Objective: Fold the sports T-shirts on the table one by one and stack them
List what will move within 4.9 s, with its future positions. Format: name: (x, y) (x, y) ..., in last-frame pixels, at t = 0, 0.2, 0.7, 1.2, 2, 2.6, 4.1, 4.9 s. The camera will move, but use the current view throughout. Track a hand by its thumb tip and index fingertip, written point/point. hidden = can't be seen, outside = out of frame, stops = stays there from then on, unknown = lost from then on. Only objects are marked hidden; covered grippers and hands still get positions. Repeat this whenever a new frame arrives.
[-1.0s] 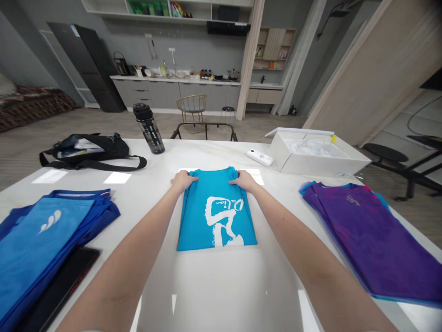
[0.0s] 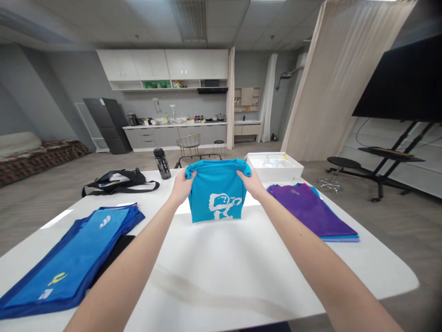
turquoise T-shirt with white graphic: (218, 192) (239, 197) (340, 224) (317, 208) (308, 211) stops
blue Yantai Marathon T-shirt: (79, 249) (79, 249) (79, 249) (79, 249) (79, 249) (79, 249) (149, 202) (205, 223)
left hand: (197, 171)/(197, 170) (213, 168)/(212, 166) (299, 182)/(293, 179) (287, 182)/(286, 181) (245, 200)/(246, 194) (109, 238)/(113, 229) (125, 206)/(113, 196) (203, 172)/(203, 174)
right hand: (237, 170)/(236, 168) (261, 168)/(259, 164) (359, 179)/(351, 174) (318, 179)/(317, 178) (258, 202)/(255, 201) (137, 229)/(133, 228) (103, 155)/(104, 160) (209, 218)/(210, 191)

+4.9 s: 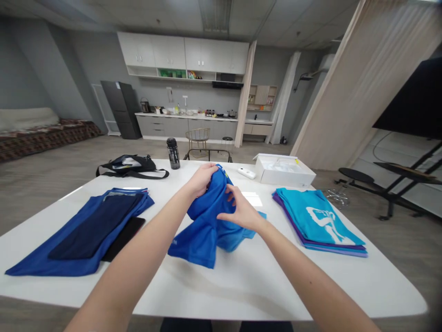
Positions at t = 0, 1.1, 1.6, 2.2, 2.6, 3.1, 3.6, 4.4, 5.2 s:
blue Yantai Marathon T-shirt: (213, 217) (231, 214) (231, 219) (233, 213) (227, 221) hidden (233, 265) (217, 227) (217, 223)
left hand: (220, 167)/(219, 169) (223, 163)/(224, 167) (230, 176)/(224, 168) (204, 202)/(209, 200) (183, 139)/(182, 154) unknown
right hand: (222, 213)/(224, 186) (235, 179)/(233, 181) (228, 169)/(230, 173) (254, 155)/(250, 159) (279, 150)/(277, 150) unknown

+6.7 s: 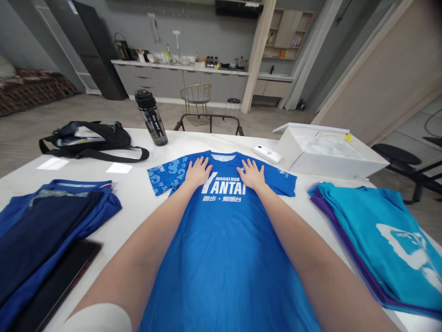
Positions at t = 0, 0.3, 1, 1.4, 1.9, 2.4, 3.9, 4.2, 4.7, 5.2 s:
left hand: (211, 167)/(208, 159) (221, 186)/(219, 176) (213, 206)/(210, 192) (208, 227)/(203, 206) (195, 258)/(187, 231) (204, 318)/(203, 275) outside/(176, 331) outside outside (245, 310)/(237, 266)
right hand: (238, 168)/(242, 161) (227, 186)/(230, 176) (238, 206)/(241, 193) (238, 225)/(240, 206) (264, 247)/(267, 225) (265, 294)/(266, 259) outside/(305, 322) outside/(286, 330) outside (272, 297)/(270, 257)

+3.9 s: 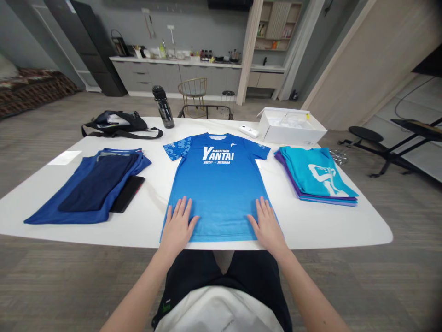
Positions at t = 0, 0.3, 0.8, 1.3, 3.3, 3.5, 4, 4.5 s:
blue Yantai Marathon T-shirt: (218, 183) (218, 183) (218, 183) (218, 183) (216, 186) (213, 191) stops
left hand: (198, 217)/(192, 200) (200, 220)/(198, 204) (191, 232)/(188, 213) (224, 191)/(222, 178) (239, 162)/(243, 160) (230, 166)/(230, 164) (231, 172)/(235, 174) (238, 178)/(237, 186)
right hand: (247, 216)/(255, 200) (242, 219)/(245, 203) (253, 234)/(256, 215) (238, 188)/(241, 177) unknown

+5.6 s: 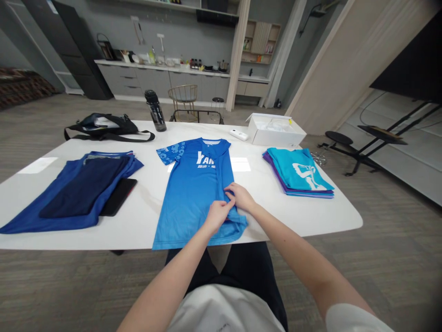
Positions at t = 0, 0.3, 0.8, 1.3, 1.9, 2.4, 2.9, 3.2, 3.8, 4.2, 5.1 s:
blue Yantai Marathon T-shirt: (199, 189) (198, 189) (199, 189) (200, 192) (201, 193) (197, 191) (197, 191) (192, 189) (191, 183) (191, 183) (209, 182)
left hand: (235, 200)/(228, 211) (233, 218)/(227, 210) (229, 231)/(229, 220) (226, 239)/(226, 230) (216, 244)/(220, 242) (230, 236)/(230, 218) (175, 178)/(178, 174) (162, 155)/(155, 151) (163, 143)/(164, 145) (178, 146)/(174, 134) (200, 154)/(200, 153)
right hand: (226, 192)/(223, 190) (228, 196)/(223, 191) (230, 247)/(227, 224) (243, 249)/(231, 240) (245, 251)/(236, 246) (229, 221)/(226, 211) (192, 177)/(191, 179) (169, 153)/(167, 153) (162, 141)/(164, 148) (173, 134)/(175, 139) (207, 138)/(205, 139)

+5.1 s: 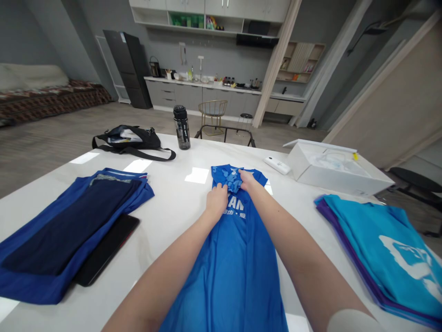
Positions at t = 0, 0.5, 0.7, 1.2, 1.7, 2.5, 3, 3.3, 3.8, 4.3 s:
blue Yantai Marathon T-shirt: (235, 240) (236, 242) (235, 242) (235, 242) (234, 245) (238, 250) (240, 266) (240, 277) (248, 288) (252, 294)
left hand: (226, 192)/(227, 190) (231, 192)/(228, 193) (232, 190)/(227, 193) (245, 202)/(246, 201) (235, 207)/(236, 205) (223, 215)/(220, 213) (215, 249)/(213, 242) (200, 279)/(195, 274) outside outside

